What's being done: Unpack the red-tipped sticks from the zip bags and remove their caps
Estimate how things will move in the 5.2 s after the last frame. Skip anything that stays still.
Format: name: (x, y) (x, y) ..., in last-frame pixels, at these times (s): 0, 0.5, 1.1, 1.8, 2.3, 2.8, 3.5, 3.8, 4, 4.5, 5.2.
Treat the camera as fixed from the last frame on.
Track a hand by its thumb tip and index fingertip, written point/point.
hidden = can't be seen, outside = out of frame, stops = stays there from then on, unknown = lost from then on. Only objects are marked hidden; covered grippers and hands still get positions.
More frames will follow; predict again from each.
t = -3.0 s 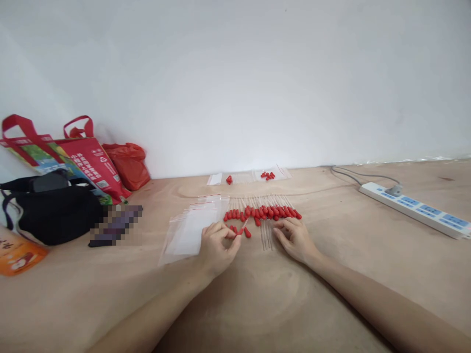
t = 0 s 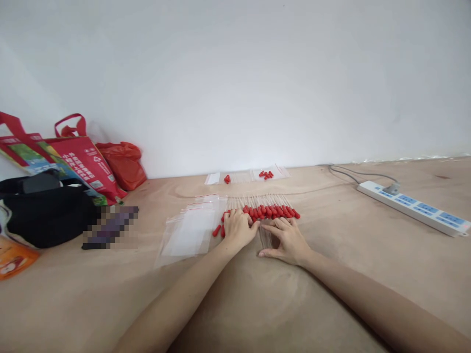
red cap: hidden (249, 225) (230, 247) (246, 245) (248, 250) (220, 241) (216, 228) hidden hidden hidden hidden
clear stick: hidden (252, 213) (242, 230) (260, 243) (257, 250) (278, 238) (257, 230) hidden hidden hidden hidden
red cap: (245, 233) (245, 233) (245, 233) (245, 233) (245, 233) (245, 233) (245, 233) (245, 233) (245, 233) (245, 233) (212, 224)
left hand: (258, 222)/(251, 227) (246, 229)/(243, 236) (223, 250)/(221, 255) (239, 248)/(239, 248) (245, 250)/(248, 250) (222, 240)/(227, 241) (218, 231)/(218, 227) (232, 240)/(231, 234) (246, 242)/(242, 236) (250, 237)/(248, 230) (214, 231)/(214, 213)
right hand: (260, 256)/(260, 228) (260, 256)/(260, 229) (265, 245)/(264, 221) (265, 245)/(259, 232) (264, 251)/(259, 250) (278, 240)/(273, 239) (259, 232)/(254, 233) (255, 236)/(255, 236) (251, 239)/(255, 236) (252, 242)/(253, 231) (277, 233)/(276, 229)

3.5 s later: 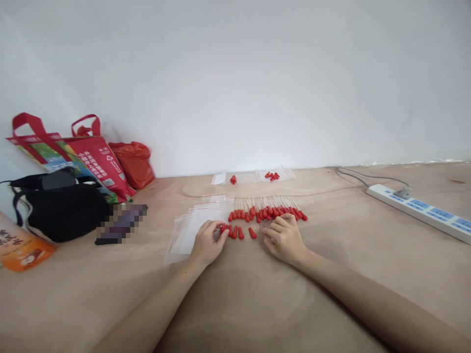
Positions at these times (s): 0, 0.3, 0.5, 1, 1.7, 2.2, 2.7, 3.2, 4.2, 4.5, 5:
red cap: (252, 233) (252, 233) (252, 233) (252, 232) (220, 223) hidden hidden hidden hidden hidden hidden
red cap: hidden hidden hidden hidden hidden hidden (252, 212) (244, 227) (256, 254) (236, 244) (219, 221)
clear stick: hidden hidden hidden hidden hidden hidden hidden (261, 217) (264, 254) (278, 241) (265, 233)
left hand: (225, 230)/(225, 226) (240, 239)/(238, 234) (254, 241)/(250, 235) (257, 237)/(255, 230) (222, 230)/(221, 212) (224, 227)/(223, 212) (256, 215)/(255, 212) (238, 231)/(241, 230) (255, 255)/(257, 256) (238, 246)/(242, 248) (217, 225)/(217, 216)
right hand: (266, 232)/(261, 233) (262, 236)/(262, 236) (259, 239)/(262, 236) (259, 242)/(260, 231) (285, 234)/(283, 230) (285, 233)/(282, 229) (285, 232)/(282, 230) (283, 234)/(281, 215) (268, 253)/(266, 253) (284, 242)/(280, 243) (270, 230)/(265, 230)

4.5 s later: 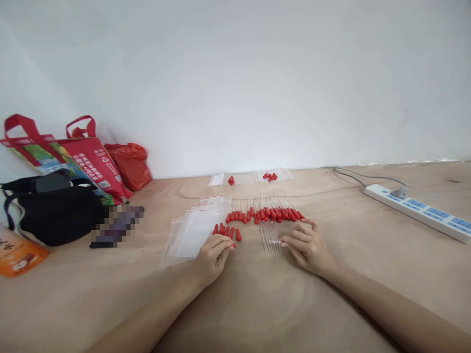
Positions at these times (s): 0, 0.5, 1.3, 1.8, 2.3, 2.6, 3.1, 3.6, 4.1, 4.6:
red cap: (233, 246) (216, 223) (218, 230) hidden hidden hidden hidden hidden hidden hidden
clear stick: (276, 242) (262, 234) (255, 231) hidden hidden hidden hidden hidden hidden hidden
red cap: hidden hidden hidden (227, 216) (240, 233) (248, 245) (251, 256) (225, 233) (217, 224) hidden
clear stick: hidden hidden hidden hidden (258, 227) (261, 243) (261, 256) (264, 241) (252, 227) hidden
left hand: (235, 248)/(240, 250) (214, 226)/(215, 217) (226, 227)/(226, 227) (229, 215)/(226, 220) (236, 235)/(236, 235) (244, 246)/(245, 247) (253, 254)/(251, 256) (221, 236)/(226, 230) (219, 224)/(215, 224) (217, 220)/(217, 220)
right hand: (281, 244)/(278, 244) (268, 231)/(263, 232) (246, 250)/(255, 242) (276, 231)/(275, 230) (278, 239)/(275, 220) (267, 249)/(262, 240) (268, 254)/(264, 254) (276, 243)/(269, 239) (253, 230)/(252, 233) (240, 251)/(252, 241)

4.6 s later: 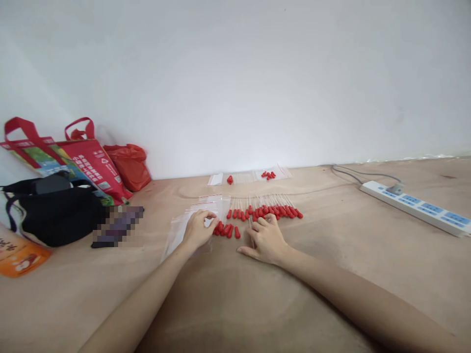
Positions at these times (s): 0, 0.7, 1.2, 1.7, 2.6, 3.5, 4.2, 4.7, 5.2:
red cap: (229, 214) (225, 206) (250, 243) (251, 247) (234, 245) (217, 224) hidden hidden hidden
clear stick: hidden (232, 197) (260, 241) (258, 247) (273, 243) (275, 231) hidden hidden hidden
red cap: hidden hidden hidden hidden hidden hidden hidden (244, 238) (252, 249)
clear stick: hidden hidden hidden hidden hidden hidden hidden (263, 235) (261, 248)
left hand: (216, 219)/(216, 219) (223, 208)/(221, 212) (246, 245)/(245, 247) (251, 249)/(253, 245) (235, 246)/(239, 247) (226, 222)/(222, 221) (235, 209)/(230, 216) (240, 240)/(241, 243) (252, 253)/(255, 247)
right hand: (239, 249)/(250, 238) (279, 229)/(276, 227) (265, 247)/(261, 236) (265, 248)/(261, 245) (279, 244)/(275, 245) (280, 232)/(275, 227) (283, 228)/(277, 226) (280, 235)/(277, 218) (265, 249)/(261, 246)

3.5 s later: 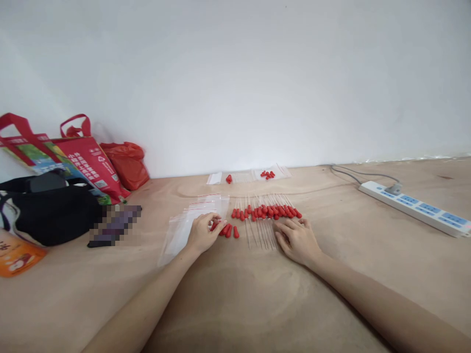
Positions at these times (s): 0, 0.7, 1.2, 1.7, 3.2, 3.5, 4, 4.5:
red cap: hidden hidden (243, 238) (251, 249) (213, 217) (216, 224) (221, 221) hidden
clear stick: hidden hidden (262, 235) (260, 248) (277, 225) (275, 230) hidden hidden
left hand: (224, 221)/(221, 221) (234, 208)/(229, 215) (239, 240)/(240, 243) (251, 253)/(254, 247) (211, 219)/(212, 211) (222, 223)/(221, 223) (219, 221)/(218, 220) (214, 213)/(214, 214)
right hand: (279, 231)/(274, 227) (282, 228)/(276, 226) (279, 235)/(276, 218) (264, 249)/(259, 246) (283, 226)/(278, 226) (278, 229)/(274, 229) (268, 240)/(273, 231) (276, 232)/(276, 231)

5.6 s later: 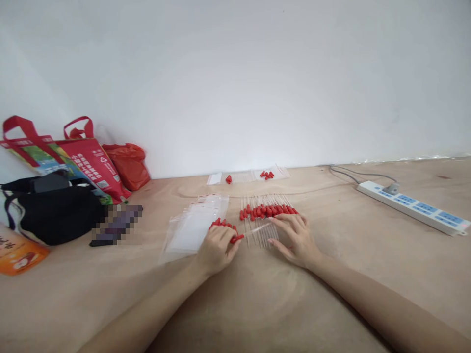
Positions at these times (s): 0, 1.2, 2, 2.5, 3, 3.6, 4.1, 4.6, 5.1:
red cap: (238, 238) (248, 258) (207, 225) hidden hidden hidden hidden hidden hidden
clear stick: (257, 229) (260, 257) (262, 229) (251, 232) hidden hidden hidden hidden hidden
red cap: hidden hidden hidden hidden (237, 211) (233, 224) (245, 252) (247, 259) (221, 236)
clear stick: hidden hidden hidden hidden (240, 201) (250, 212) (255, 251) (256, 258) (258, 240)
left hand: (238, 238)/(236, 241) (242, 256)/(242, 261) (206, 222)/(206, 220) (209, 221)/(209, 219) (240, 212)/(234, 216) (235, 224)/(232, 226) (248, 254)/(250, 248) (247, 258)/(246, 262) (215, 238)/(222, 232)
right hand: (272, 240)/(270, 222) (275, 252)/(274, 256) (266, 229)/(264, 231) (251, 233)/(258, 235) (257, 234)/(261, 228) (272, 237)/(269, 223) (260, 252)/(256, 249) (263, 258)/(262, 259) (274, 243)/(265, 240)

